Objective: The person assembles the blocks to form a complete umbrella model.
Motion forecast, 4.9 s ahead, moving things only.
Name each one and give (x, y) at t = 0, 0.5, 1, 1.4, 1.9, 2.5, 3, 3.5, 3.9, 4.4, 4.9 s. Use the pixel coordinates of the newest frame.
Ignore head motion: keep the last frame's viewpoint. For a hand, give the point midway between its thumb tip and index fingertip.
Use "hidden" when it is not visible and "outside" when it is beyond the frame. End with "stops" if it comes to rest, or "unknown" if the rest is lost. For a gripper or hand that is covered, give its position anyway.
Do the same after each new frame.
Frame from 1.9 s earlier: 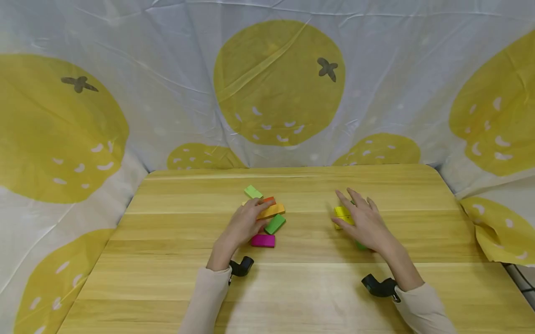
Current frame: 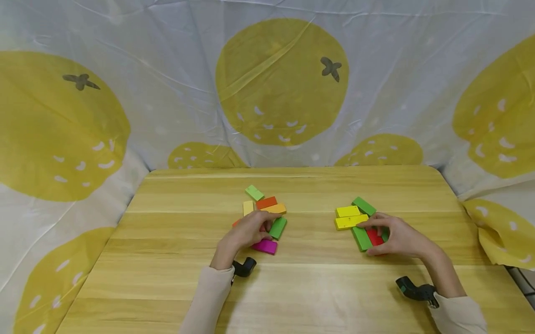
green block: (278, 227) (279, 228) (279, 228) (281, 229) (283, 229) (286, 226) (294, 219) (298, 215) stops
green block: (362, 239) (360, 237) (359, 239) (354, 232) (338, 234) (331, 233) (316, 234) (309, 234) (307, 234) stops
left hand: (271, 229) (272, 229) (273, 229) (275, 230) (278, 232) (281, 227) (288, 221) (293, 216) (293, 214) stops
right hand: (356, 241) (354, 240) (352, 243) (348, 236) (333, 237) (324, 236) (309, 238) (303, 238) stops

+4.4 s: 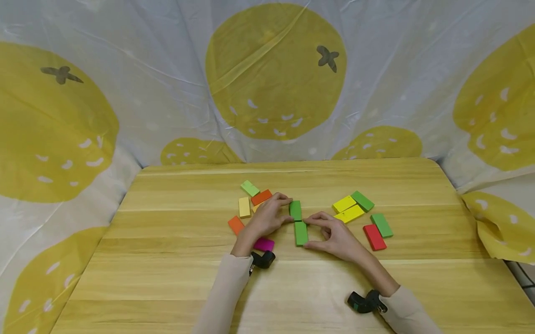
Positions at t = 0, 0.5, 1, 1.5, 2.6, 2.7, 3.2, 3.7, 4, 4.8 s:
red block: (374, 237) (374, 237) (374, 237) (374, 237) (374, 237) (374, 237) (373, 238) (370, 230) (370, 231) (321, 242)
left hand: (288, 209) (290, 208) (290, 209) (295, 222) (294, 223) (294, 223) (295, 219) stops
right hand: (297, 234) (297, 233) (297, 233) (297, 233) (349, 223) (355, 225) (364, 239) (363, 233) (363, 234) (316, 244)

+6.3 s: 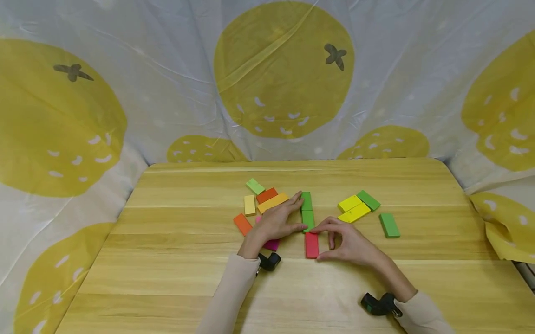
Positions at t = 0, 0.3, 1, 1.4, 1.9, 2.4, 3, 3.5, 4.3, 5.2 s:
green block: (306, 201) (306, 201) (307, 201) (307, 200) (307, 201) (307, 201) (307, 202) (308, 204) (309, 208) (313, 216)
green block: (308, 220) (308, 220) (309, 220) (309, 220) (308, 221) (309, 222) (309, 222) (309, 225) (310, 231) (313, 241)
red block: (312, 245) (311, 245) (309, 244) (309, 245) (309, 245) (309, 245) (309, 245) (310, 249) (311, 256) (316, 267)
long yellow block: (354, 213) (354, 213) (354, 213) (354, 213) (354, 213) (354, 214) (353, 216) (347, 217) (336, 201) (327, 203)
left hand: (301, 213) (301, 214) (304, 216) (305, 216) (304, 213) (305, 219) (309, 223) unknown
right hand: (308, 247) (306, 248) (304, 249) (305, 249) (312, 238) (343, 218) (345, 218) (338, 218) (327, 201) (319, 204)

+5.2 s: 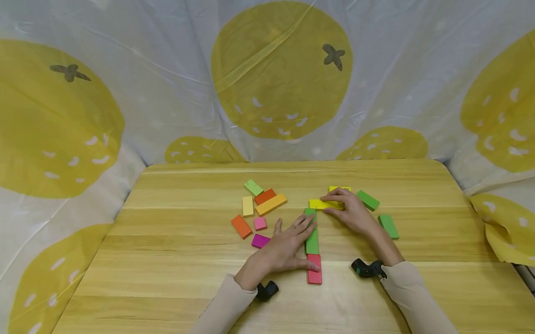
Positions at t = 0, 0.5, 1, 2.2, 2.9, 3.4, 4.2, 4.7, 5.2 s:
long orange block: (271, 204) (271, 204) (271, 204) (273, 204) (274, 204) (285, 204) (293, 204) stops
right hand: (317, 205) (317, 204) (309, 214) (306, 233) unknown

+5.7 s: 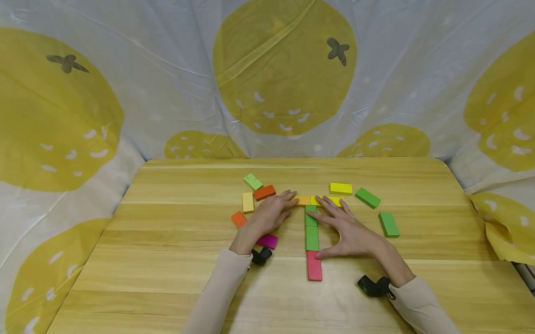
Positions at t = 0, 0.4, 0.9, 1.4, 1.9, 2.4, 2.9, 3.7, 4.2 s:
short yellow block: (340, 188) (340, 188) (340, 188) (340, 188) (340, 188) (340, 188) (341, 187) (352, 192) (353, 194)
left hand: (290, 206) (290, 207) (312, 228) (317, 235) (317, 234) unknown

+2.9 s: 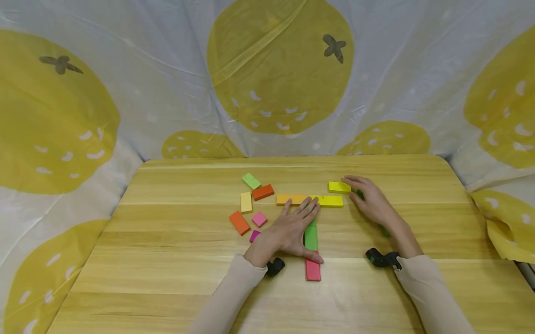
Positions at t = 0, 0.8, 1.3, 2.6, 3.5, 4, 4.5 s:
short yellow block: (339, 186) (351, 191) stops
green block: (360, 194) (360, 194) (360, 194) (360, 194) (372, 207) (370, 202) (369, 195)
right hand: (341, 187) (349, 195) (343, 195) (345, 192) (358, 195) (365, 202) (363, 195)

